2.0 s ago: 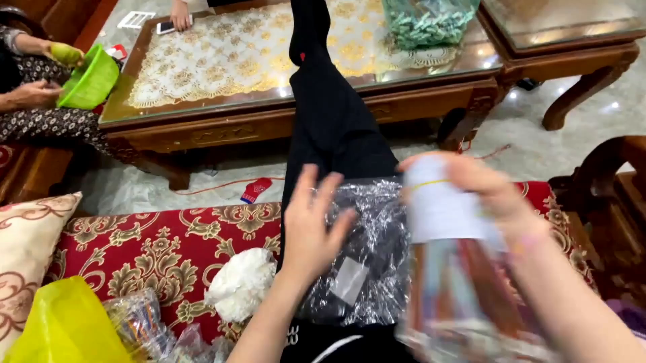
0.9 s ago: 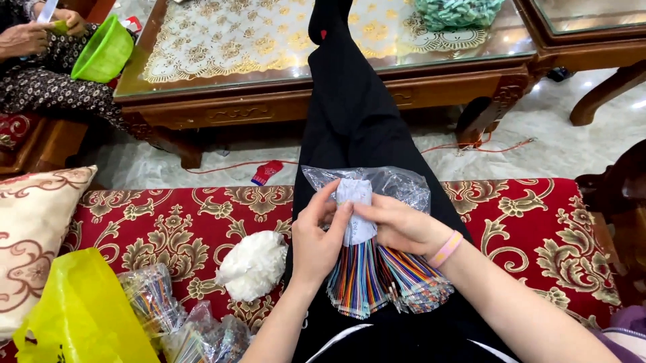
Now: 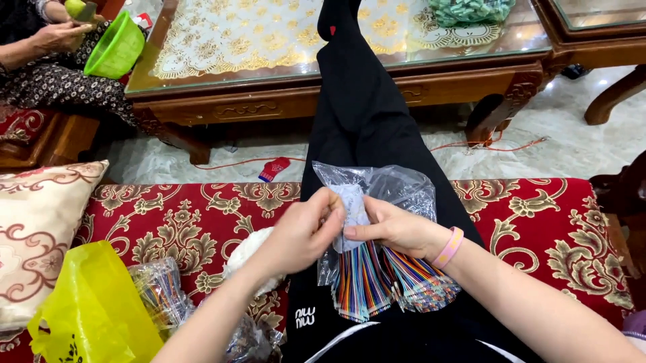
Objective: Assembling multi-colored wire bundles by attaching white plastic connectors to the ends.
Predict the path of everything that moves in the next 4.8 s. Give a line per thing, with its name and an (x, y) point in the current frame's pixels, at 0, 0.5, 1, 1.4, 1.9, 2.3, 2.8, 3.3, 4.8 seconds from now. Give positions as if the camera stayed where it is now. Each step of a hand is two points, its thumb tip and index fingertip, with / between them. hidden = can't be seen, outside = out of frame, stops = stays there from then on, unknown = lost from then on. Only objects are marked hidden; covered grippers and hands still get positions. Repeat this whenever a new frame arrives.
bundle of multi-colored wires: (358, 262) (360, 265) (360, 255) (357, 254) (369, 251) (371, 243) (367, 240) (363, 246) (366, 207)
bundle of multi-colored wires: (414, 274) (414, 274) (414, 274) (414, 274) (414, 274) (414, 274) (414, 274) (414, 274) (446, 228)
white paper wrapper: (349, 212) (354, 222) (356, 207) (341, 167) (288, 193) (264, 305) (256, 316) (261, 302) (261, 302)
left hand: (344, 213)/(338, 218) (390, 189)/(398, 176) (358, 247)/(355, 198) (322, 152)/(325, 145) (253, 180)/(255, 181) (250, 293)/(248, 287) (253, 303)/(266, 282) (387, 237)/(359, 197) (385, 215)/(362, 188)
right hand: (343, 234)/(332, 204) (338, 231)/(327, 207) (366, 179)/(335, 194) (346, 234)/(331, 216) (359, 247)/(335, 203) (357, 235)/(338, 212) (352, 228)/(339, 214) (371, 199)/(343, 204) (431, 189)/(404, 200)

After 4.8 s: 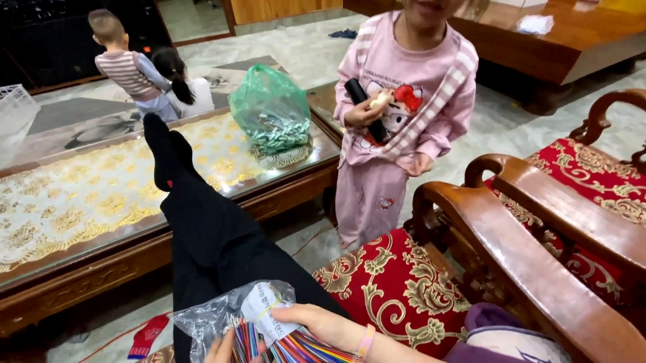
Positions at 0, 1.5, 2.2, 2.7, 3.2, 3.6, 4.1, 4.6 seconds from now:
bundle of multi-colored wires: (245, 345) hidden hidden hidden outside stops
bundle of multi-colored wires: (293, 341) (268, 343) (259, 341) (244, 359) outside outside outside outside
white paper wrapper: (268, 311) (254, 330) (252, 335) (242, 348) (273, 320) (266, 321) (260, 327) (233, 316)
right hand: (271, 310)/(256, 330) (259, 342)/(247, 323) (265, 352)/(245, 320) (260, 361)/(232, 340) (278, 349)/(254, 339) (270, 344)/(255, 333) (269, 356)/(253, 336) outside/(274, 355)

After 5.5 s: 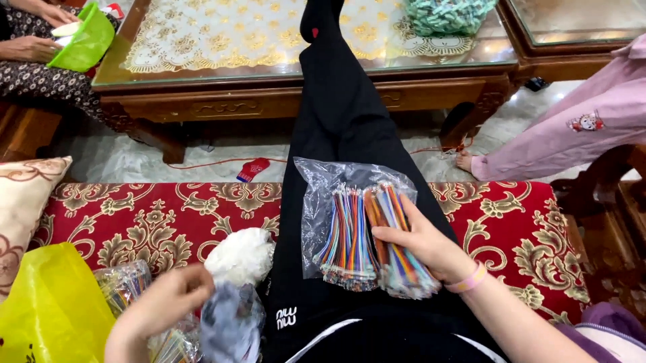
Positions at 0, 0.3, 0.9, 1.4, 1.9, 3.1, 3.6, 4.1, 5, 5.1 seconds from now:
bundle of multi-colored wires: (398, 242) (391, 244) (382, 230) stops
white paper wrapper: (230, 318) (237, 330) stops
clear bag of white connectors: (240, 258) (240, 258) (240, 258) (230, 266) (215, 252) (238, 258) (250, 241) (260, 227) (245, 247) (247, 246)
left hand: (207, 291)/(211, 299) (221, 303)/(218, 309) (209, 263)/(207, 274) (212, 267)/(216, 272) (194, 251)/(197, 257) (204, 260)/(202, 258) unknown
right hand: (374, 229)/(376, 196) (372, 230)/(383, 190) (375, 220)/(374, 183) (361, 232)/(353, 198) (276, 248)/(255, 226) (251, 228)/(254, 225) (236, 194)/(223, 190) (265, 202)/(256, 207) (239, 267)/(235, 262) (242, 270)/(241, 268)

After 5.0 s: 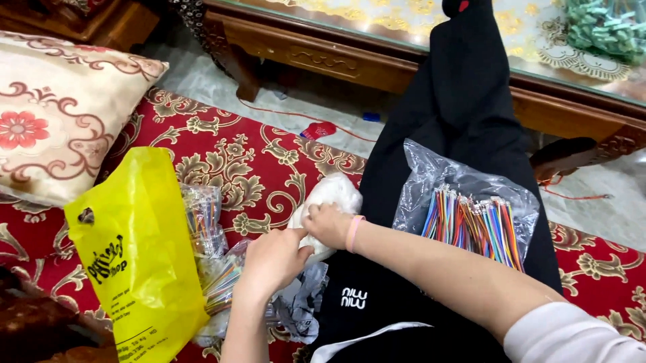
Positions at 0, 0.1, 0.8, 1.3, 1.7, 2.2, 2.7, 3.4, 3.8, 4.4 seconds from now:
clear bag of white connectors: (328, 210) (329, 210) (322, 220) (324, 225) (328, 215) stops
handful of white plastic connectors: hidden hidden (327, 221) (318, 213) (394, 210) outside (630, 332) (593, 322) (586, 326) (574, 332)
small strip of multi-colored wires: hidden hidden hidden hidden hidden hidden hidden outside (560, 247) (521, 255)
left hand: (308, 249)/(306, 237) (308, 249)/(304, 238) (305, 248)/(303, 232) (313, 243)/(304, 223) (412, 246)/(387, 180) (575, 330)/(568, 289) (534, 328)/(522, 310) outside/(624, 323) (598, 314)/(587, 308) (545, 269)/(553, 265)
right hand: (313, 227)/(310, 220) (313, 229)/(312, 227) (299, 207)/(311, 218) (296, 205)/(317, 224) (388, 173)/(379, 186) outside (642, 291)/(628, 301) (612, 272)/(523, 288) (541, 263)/(513, 275) (520, 307)/(544, 343)

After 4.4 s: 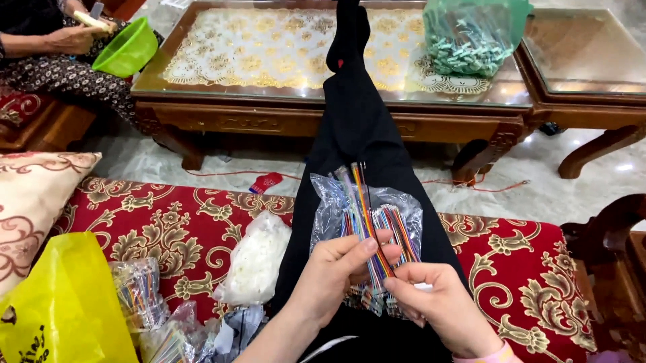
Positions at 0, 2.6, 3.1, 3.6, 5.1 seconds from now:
handful of white plastic connectors: (422, 287) hidden hidden (409, 244) (382, 237)
small strip of multi-colored wires: (368, 237) (309, 227) (323, 236) (310, 275) (330, 264)
left hand: (374, 241)/(392, 238) (303, 203)/(321, 203) (318, 220)/(333, 223) (332, 237)/(338, 249) (343, 262)/(351, 265)

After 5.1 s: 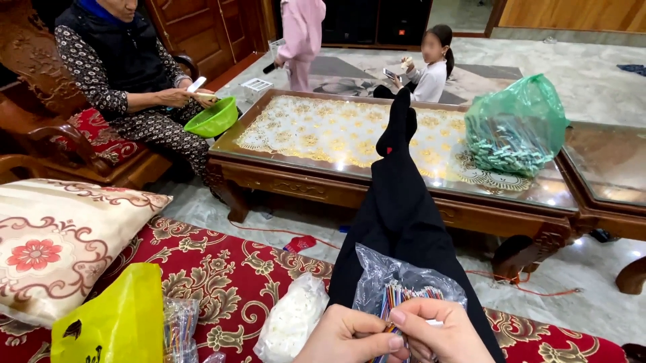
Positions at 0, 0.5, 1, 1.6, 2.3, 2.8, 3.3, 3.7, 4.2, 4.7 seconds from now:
handful of white plastic connectors: (434, 324) (435, 324) (437, 324) (433, 330) (433, 333) (435, 346) (438, 358) outside outside outside
small strip of multi-colored wires: (384, 341) (373, 352) (374, 357) (371, 360) outside outside (387, 344) (388, 360) outside outside
left hand: (402, 341)/(408, 345) (401, 336)/(407, 344) (400, 338)/(404, 347) (402, 341)/(405, 352) (399, 344)/(404, 357) (395, 343)/(401, 351) (398, 340)/(405, 349) (404, 355)/outside outside outside
right hand: (394, 312)/(389, 325) (395, 307)/(402, 330) (397, 308)/(417, 343) (393, 315)/(398, 345) (395, 317)/(407, 349) (399, 313)/outside (414, 312)/(390, 325) (427, 334)/(412, 325) (423, 346)/(402, 341) (413, 355)/(411, 362)

